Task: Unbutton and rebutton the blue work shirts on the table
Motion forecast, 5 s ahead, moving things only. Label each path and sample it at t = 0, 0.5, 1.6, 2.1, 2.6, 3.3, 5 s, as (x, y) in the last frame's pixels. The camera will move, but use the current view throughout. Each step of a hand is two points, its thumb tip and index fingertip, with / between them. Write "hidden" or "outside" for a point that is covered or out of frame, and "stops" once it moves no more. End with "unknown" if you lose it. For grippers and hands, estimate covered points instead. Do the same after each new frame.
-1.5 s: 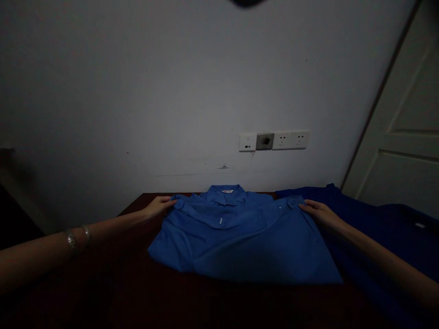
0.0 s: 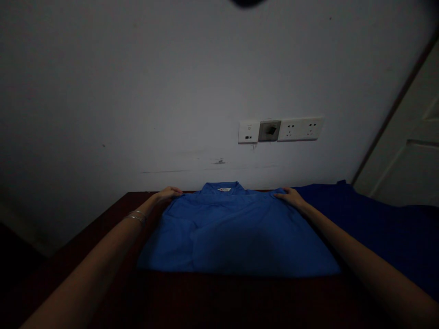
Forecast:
light blue work shirt: (233, 231) (233, 232) (232, 232) (238, 263) (238, 263) (227, 264) (226, 240)
left hand: (183, 195)/(183, 195) (180, 194)/(176, 195) (177, 196)/(178, 193) (226, 204)/(221, 198) (188, 217)/(186, 209) (145, 255)/(135, 266) (175, 214)/(171, 219)
right hand: (275, 195)/(276, 194) (277, 195)/(278, 195) (276, 196)/(274, 189) (221, 221)/(222, 206) (261, 227)/(259, 214) (325, 256)/(323, 250) (277, 215)/(281, 217)

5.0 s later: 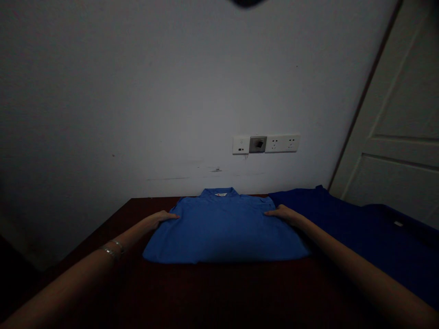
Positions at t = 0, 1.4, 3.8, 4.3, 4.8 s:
light blue work shirt: (224, 228) (222, 225) (426, 289) (401, 278) (360, 264)
left hand: (180, 216)/(176, 220) (181, 207)/(183, 207) (288, 189)/(285, 188) (299, 191)/(297, 188) (312, 197)/(306, 187)
right hand: (265, 214)/(269, 216) (262, 205)/(257, 200) unknown

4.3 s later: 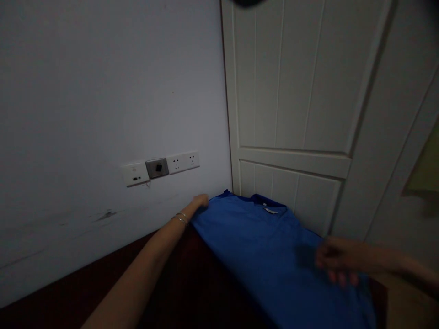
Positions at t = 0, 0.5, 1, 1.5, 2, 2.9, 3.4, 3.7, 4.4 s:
light blue work shirt: (274, 254) (259, 253) (257, 252) (259, 252) (260, 250) (274, 261) stops
left hand: (210, 207)/(209, 204) (220, 209)/(215, 200) (225, 215)/(224, 203) (228, 218)/(230, 206) (232, 218)/(229, 206) (210, 220)/(203, 211) (209, 222)/(202, 215) (196, 225)/(189, 218) (114, 299)/(106, 288)
right hand: (323, 269)/(326, 272) (242, 196)/(241, 198) (240, 200)/(238, 201) (242, 201)/(239, 204) (242, 195)/(240, 194) (221, 303)/(212, 260) (218, 298)/(212, 267) (208, 288)/(207, 259) (142, 302)/(152, 274)

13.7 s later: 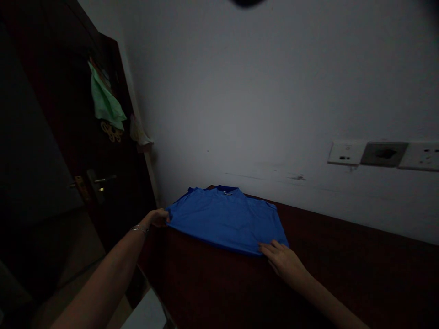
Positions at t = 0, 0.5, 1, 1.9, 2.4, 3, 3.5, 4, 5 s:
light blue work shirt: (225, 220) (227, 220) (235, 225) (227, 222) (229, 224) (232, 228) (229, 227) (224, 218) (212, 266)
left hand: (170, 223)/(168, 221) (192, 194)/(188, 193) (234, 197)/(233, 198) (222, 198)/(223, 197) (189, 197)/(188, 196) (195, 192)/(195, 192) (196, 192)/(195, 193) (175, 179)/(178, 178) (180, 220)/(184, 222)
right hand: (272, 256)/(259, 252) (274, 264)/(258, 252) (274, 263)/(259, 251) (269, 248)/(263, 247) (271, 209)/(274, 204) (270, 204)/(276, 203) (271, 208)/(276, 202) (267, 209)/(260, 203) outside

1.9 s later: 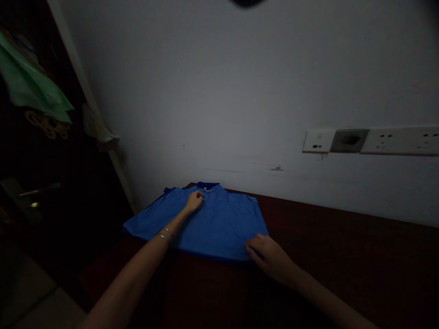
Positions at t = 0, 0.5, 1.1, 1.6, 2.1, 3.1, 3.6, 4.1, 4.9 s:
light blue work shirt: (208, 224) (209, 226) (213, 229) (210, 228) (201, 223) (190, 282) (206, 270) (204, 255) (193, 268)
left hand: (201, 198)/(203, 196) (164, 201)/(163, 199) (170, 195)/(171, 194) (172, 194)/(172, 195) (142, 182)/(145, 181) (148, 234)/(154, 235) (213, 194)/(215, 194) (194, 203)/(197, 199) (176, 210)/(178, 208)
right hand: (251, 251)/(245, 249) (251, 204)/(254, 198) (251, 198)/(256, 197) (252, 203)/(256, 196) (246, 210)/(239, 203) outside outside outside (204, 210)/(200, 206)

